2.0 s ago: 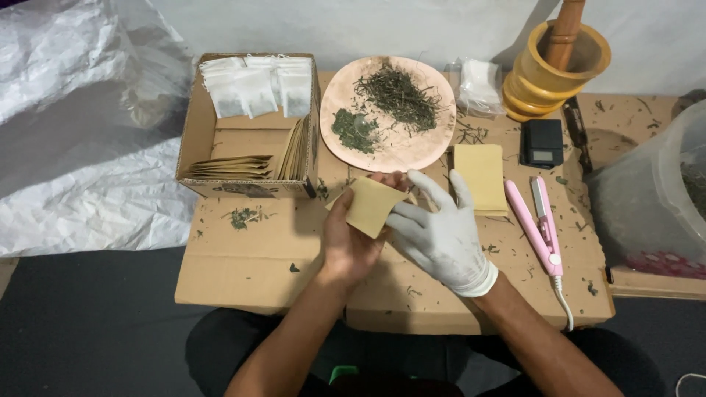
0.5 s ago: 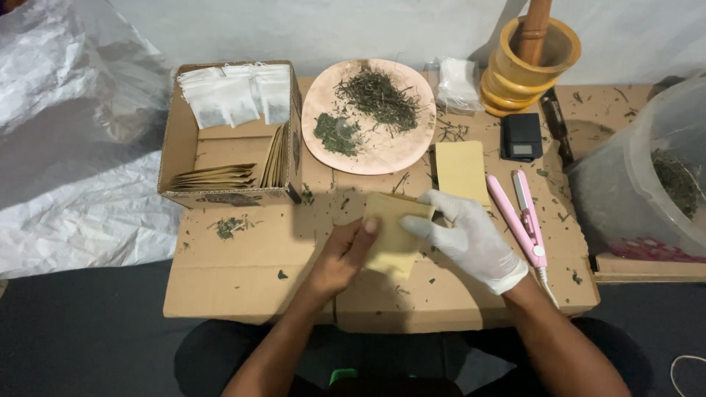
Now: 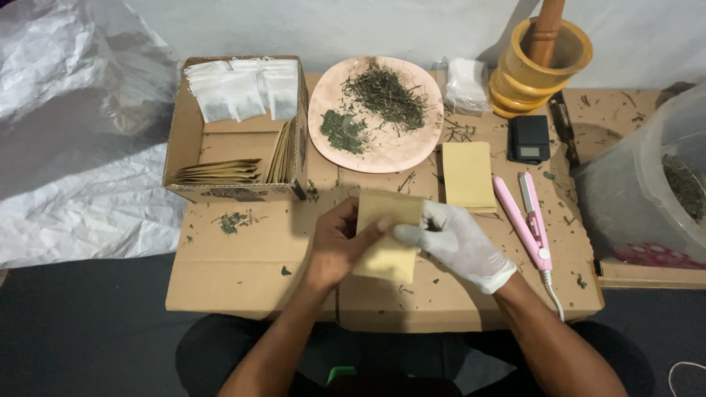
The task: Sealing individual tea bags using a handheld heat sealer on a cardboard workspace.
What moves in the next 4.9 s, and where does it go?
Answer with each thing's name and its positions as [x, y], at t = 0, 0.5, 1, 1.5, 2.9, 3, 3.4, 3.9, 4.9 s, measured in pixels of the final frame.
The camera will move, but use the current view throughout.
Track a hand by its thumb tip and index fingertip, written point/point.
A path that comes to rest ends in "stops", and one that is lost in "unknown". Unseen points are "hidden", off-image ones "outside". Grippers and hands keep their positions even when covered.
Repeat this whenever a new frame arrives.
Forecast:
brown paper sachet: [388, 235] [389, 240] [392, 255] [391, 240] [373, 229] [374, 228] [376, 227] [396, 236] [401, 248]
pink handheld heat sealer: [527, 222] [527, 222] [527, 222] [527, 222] [527, 222] [527, 222] [531, 225] [493, 243] [424, 232]
left hand: [385, 220]/[379, 217] [388, 223]/[381, 230] [374, 209]/[379, 216] [385, 217]/[384, 217] [369, 207]/[370, 212] [367, 211]/[372, 204] [367, 212]/[370, 211] [388, 224]/[391, 215] [396, 230]/[399, 226]
right hand: [383, 232]/[411, 239] [394, 222]/[408, 239] [403, 223]/[404, 234] [400, 217]/[400, 214] [485, 199]/[500, 174] [509, 211]/[510, 180] [514, 232]/[540, 236] [489, 273]/[481, 227] [418, 258]/[419, 224]

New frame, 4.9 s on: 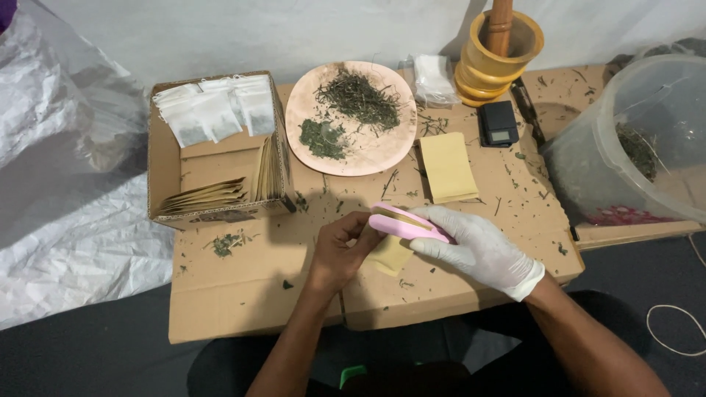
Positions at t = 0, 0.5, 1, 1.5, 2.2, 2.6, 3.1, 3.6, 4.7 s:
brown paper sachet: [393, 245] [391, 244] [376, 229] [368, 228] [370, 228] [369, 228] [369, 227] [377, 226] [369, 226]
pink handheld heat sealer: [414, 226] [413, 225] [388, 221] stops
left hand: [385, 228]/[388, 224] [383, 232]/[383, 220] [380, 231]/[365, 192] [374, 241]/[362, 210] [378, 226]/[370, 209] [388, 231]/[374, 210] [376, 228]/[366, 205] [365, 222]/[357, 200] [398, 228]/[370, 202]
right hand: [410, 251]/[407, 219] [409, 246]/[403, 217] [390, 238]/[382, 211] [389, 238]/[384, 214] [390, 235]/[383, 212] [389, 238]/[386, 219] [391, 236]/[387, 215] [397, 235]/[390, 211] [397, 238]/[395, 221]

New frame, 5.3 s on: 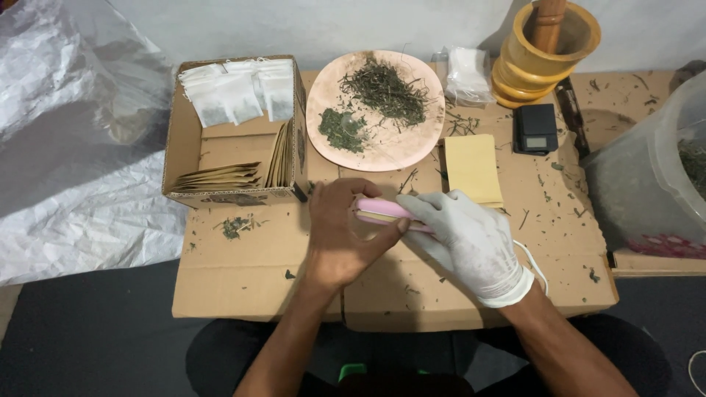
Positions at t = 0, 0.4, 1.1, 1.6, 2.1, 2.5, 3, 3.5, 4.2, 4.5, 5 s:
brown paper sachet: [382, 222] [388, 217] [386, 236] [387, 237] [384, 241] [386, 243] [388, 243] [387, 243] [387, 238] stops
pink handheld heat sealer: [399, 216] [402, 214] [409, 217] [409, 220] [407, 219] [406, 219] [406, 218] [405, 218] [406, 215] [408, 215] [413, 210]
left hand: [409, 226]/[376, 193] [392, 225]/[377, 185] [383, 249]/[389, 229] [386, 246]/[391, 236] [389, 247]/[392, 237] [388, 234]/[394, 230] [384, 231]/[391, 231] [388, 226]/[390, 236] [379, 227]/[385, 234] [394, 228]/[401, 229] [394, 246]/[398, 234]
right hand: [402, 232]/[404, 206] [407, 234]/[403, 205] [416, 239]/[414, 204] [413, 244]/[409, 204] [413, 243]/[411, 208] [412, 242]/[410, 209] [410, 244]/[410, 205] [409, 243]/[408, 208] [413, 238]/[411, 205] stops

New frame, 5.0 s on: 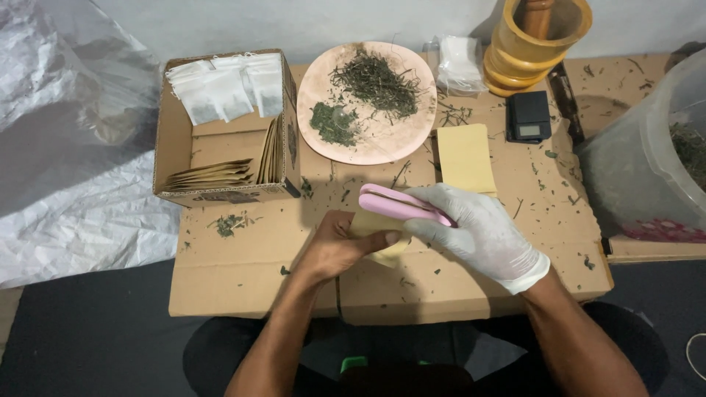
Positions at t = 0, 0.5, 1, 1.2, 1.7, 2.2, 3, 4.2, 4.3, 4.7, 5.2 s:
brown paper sachet: [382, 232] [381, 233] [379, 240] [378, 240] [379, 241] [378, 242] [381, 239] [362, 232] [362, 231] [358, 226] [351, 217]
pink handheld heat sealer: [405, 207] [405, 207] [400, 214] [400, 214] [400, 214] [399, 214] [400, 214] [535, 186] [542, 188] [542, 198] [534, 203]
left hand: [387, 243]/[391, 232] [388, 242]/[391, 229] [389, 239]/[390, 235] [388, 236]/[390, 238] [389, 235]/[391, 238] [387, 233]/[390, 238] [384, 234]/[385, 241] [368, 231]/[352, 253] [367, 229]/[355, 251] [365, 226]/[368, 234] [357, 212]/[364, 220]
right hand: [408, 233]/[408, 197] [407, 232]/[407, 197] [406, 237]/[404, 203] [405, 236]/[405, 201] [406, 234]/[401, 202] [405, 235]/[400, 201] [405, 232]/[403, 201] [527, 205]/[550, 173] [532, 204]/[562, 181] [520, 203]/[560, 186] [510, 208]/[549, 204]

